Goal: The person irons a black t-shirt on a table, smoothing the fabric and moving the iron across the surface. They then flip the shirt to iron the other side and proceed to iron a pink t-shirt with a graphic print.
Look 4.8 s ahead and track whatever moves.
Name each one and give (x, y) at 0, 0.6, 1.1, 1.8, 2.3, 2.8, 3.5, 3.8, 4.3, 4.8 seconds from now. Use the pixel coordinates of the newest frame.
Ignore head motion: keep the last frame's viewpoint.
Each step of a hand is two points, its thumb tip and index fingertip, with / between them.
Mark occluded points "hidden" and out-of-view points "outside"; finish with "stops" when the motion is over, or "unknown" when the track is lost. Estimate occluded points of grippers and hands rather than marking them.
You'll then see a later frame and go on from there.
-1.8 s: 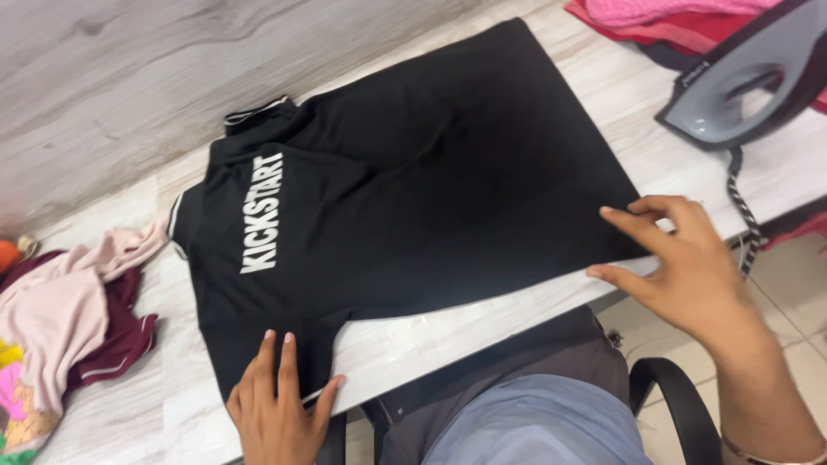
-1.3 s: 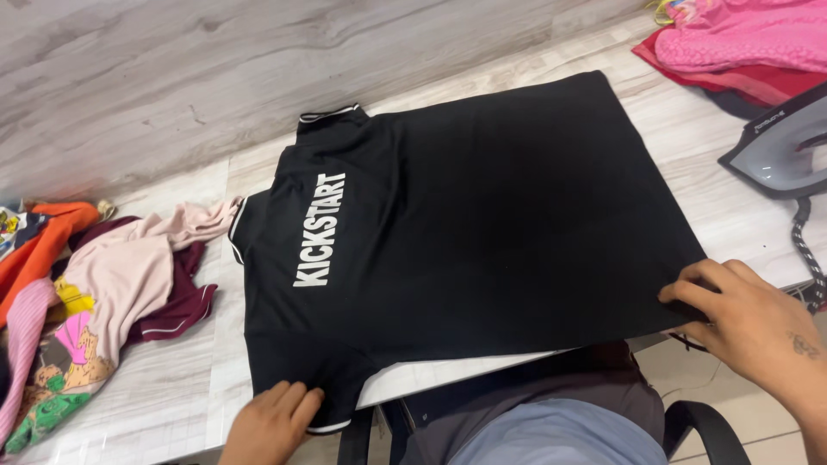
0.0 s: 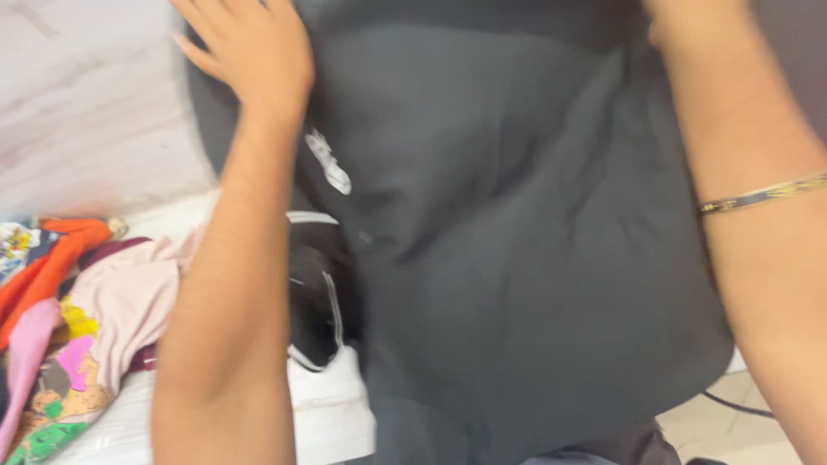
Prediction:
black polo t-shirt: (498, 220) (500, 253) (501, 219) (490, 219) (497, 217) (490, 224) stops
grey and black clothes iron: outside outside outside outside outside outside outside outside (392, 282) (353, 276)
left hand: outside (377, 202)/(338, 173) (372, 158)/(350, 140) (387, 380)/(377, 369) (383, 407)/(350, 368) (430, 445)/(409, 385) (452, 442)/(431, 380) (424, 452)/(422, 399) (304, 278)/(307, 258) (301, 265)/(301, 244)
right hand: (616, 33)/outside (546, 138)/(574, 107) unknown

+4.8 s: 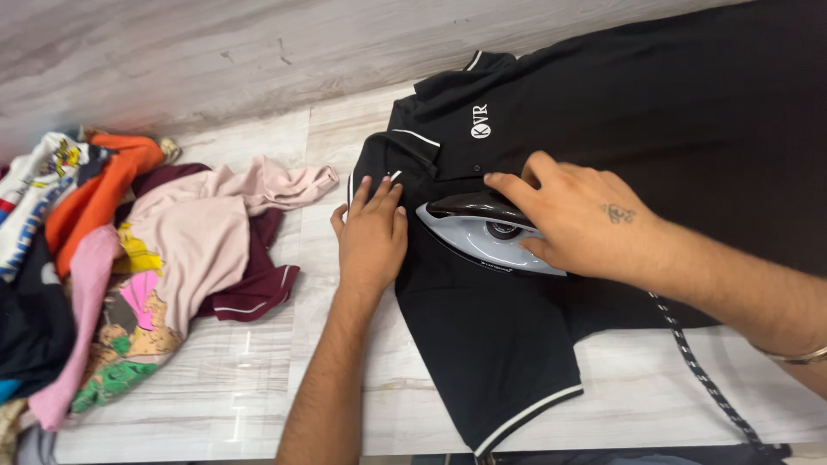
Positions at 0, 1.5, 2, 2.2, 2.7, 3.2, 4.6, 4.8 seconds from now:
black polo t-shirt: (620, 187) (633, 189) (642, 192) (644, 191) (640, 188) (642, 189) (642, 199) (642, 199)
grey and black clothes iron: (498, 232) (504, 215) (509, 205) (508, 205) (508, 208) (513, 209) (479, 232) (482, 227)
left hand: (402, 212)/(401, 188) (395, 226)/(393, 213) (385, 242)/(386, 234) (370, 224)/(371, 219) (359, 217)/(348, 201) (364, 212)/(354, 228) (423, 257)/(382, 185) (423, 283)/(390, 195)
right hand: (525, 246)/(487, 180) (535, 206)/(511, 157) (540, 202)/(519, 149) (540, 202)/(518, 149) (540, 203)/(519, 149) (542, 204)/(521, 151) (498, 225)/(462, 178) (504, 218)/(467, 176)

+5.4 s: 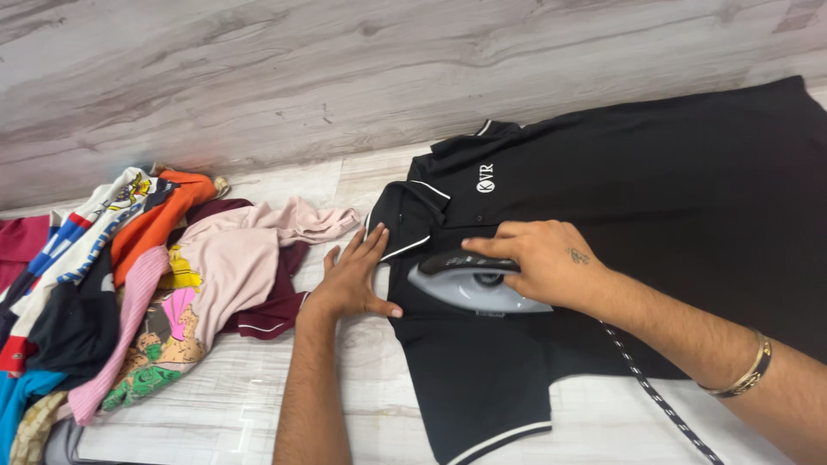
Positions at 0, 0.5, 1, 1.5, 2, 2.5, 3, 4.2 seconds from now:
grey and black clothes iron: (481, 282) (483, 296) (473, 301) (462, 339) (461, 409) (530, 288) (559, 281) (712, 304)
left hand: (395, 321)/(384, 229) (414, 266)/(424, 253) (414, 267)/(428, 250) (432, 265)/(426, 237) (437, 268)/(425, 229) (425, 267)/(419, 230) (420, 271)/(417, 229) (497, 374)/(459, 309)
right hand: (506, 275)/(464, 242) (510, 288)/(462, 255) (495, 297)/(451, 264) (494, 340)/(445, 304) (509, 395)/(442, 370) (533, 290)/(515, 227) (574, 284)/(555, 230) (714, 300)/(733, 257)

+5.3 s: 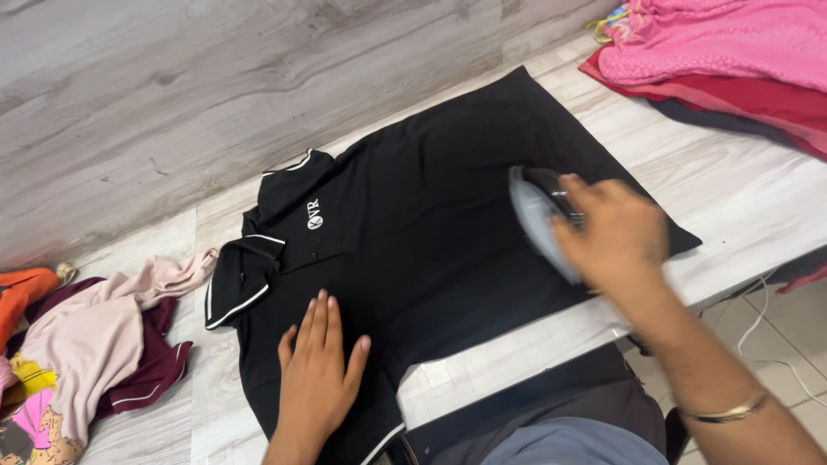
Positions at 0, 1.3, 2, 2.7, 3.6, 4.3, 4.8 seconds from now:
black polo t-shirt: (433, 230) (433, 230) (475, 226) (470, 222) (463, 226) (449, 249) (449, 249)
grey and black clothes iron: (556, 222) (586, 204) (787, 160) (799, 165) (804, 164) (664, 155) (604, 162)
left hand: (366, 339)/(330, 297) (489, 171)/(491, 151) (619, 142)/(630, 132) (622, 138)/(630, 128) (625, 124)/(617, 119) (570, 78)/(575, 75) (530, 107)/(521, 67)
right hand: (553, 220)/(563, 177) (599, 215)/(595, 164) (806, 171)/outside (823, 176)/outside (826, 174)/outside (675, 179)/(699, 128) (615, 177)/(614, 131)

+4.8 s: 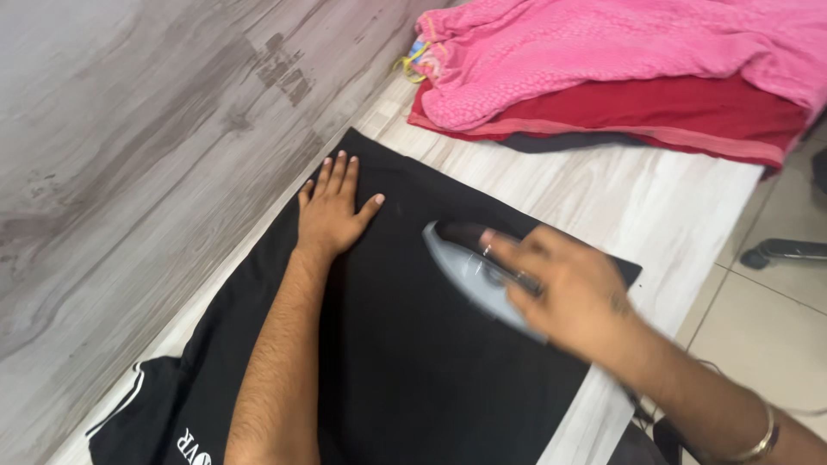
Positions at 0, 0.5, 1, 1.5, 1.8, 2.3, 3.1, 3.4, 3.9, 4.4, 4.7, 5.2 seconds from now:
black polo t-shirt: (362, 375) (362, 375) (362, 375) (362, 375) (362, 375) (362, 375) (362, 375) (362, 375) (362, 375) (362, 375) (362, 375) (380, 398)
grey and black clothes iron: (491, 278) (515, 272) outside (545, 374) outside (352, 364) (382, 303) (377, 277) (331, 319) (386, 230) (301, 340) outside
left hand: (383, 199)/(353, 158) (392, 314)/(349, 266) outside outside outside (274, 443)/(205, 432) (271, 437)/(200, 429) (274, 444)/(202, 434) (279, 441)/(198, 433) (285, 441)/(202, 437) outside outside
right hand: (510, 289)/(486, 241) (516, 278)/(505, 228) outside/(427, 443) (542, 372)/(528, 317) outside/(360, 456) (356, 361)/(320, 325) (386, 299)/(356, 257) (386, 273)/(355, 234) (337, 308)/(301, 272) (381, 227)/(361, 187) (313, 334)/(271, 298) (220, 461)/(156, 450)

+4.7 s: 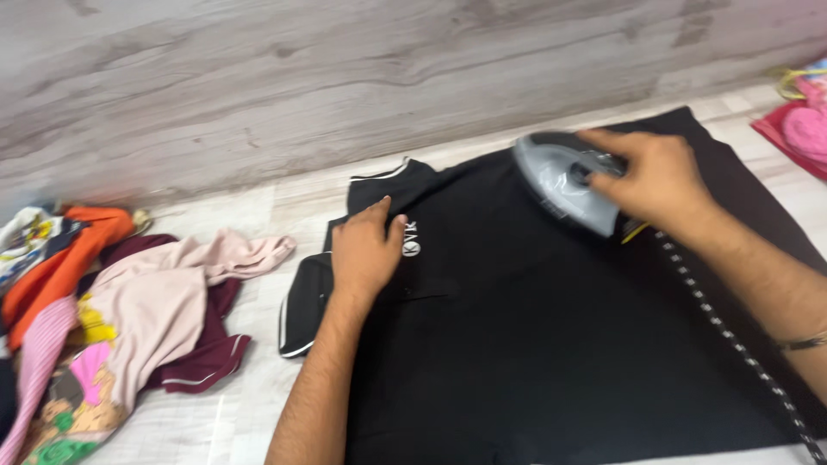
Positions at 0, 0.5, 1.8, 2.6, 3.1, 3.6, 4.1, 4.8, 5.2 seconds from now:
grey and black clothes iron: (575, 181) (455, 216) (405, 249) (362, 238) (353, 198) (385, 234) (531, 206) (633, 293) (764, 270)
left hand: (405, 224)/(390, 202) (358, 221)/(339, 198) (393, 306)/(349, 283) (396, 312)/(357, 317) (391, 308)/(361, 321) (359, 295)/(346, 280) (384, 287)/(342, 251) (515, 254)/(487, 217) (515, 249)/(487, 214)
right hand: (592, 182)/(582, 133) (467, 214)/(439, 175) (419, 234)/(377, 212) (378, 225)/(338, 206) (364, 187)/(332, 162) (385, 232)/(370, 192) (533, 197)/(533, 156) (641, 292)/(634, 245) (773, 263)/(778, 216)

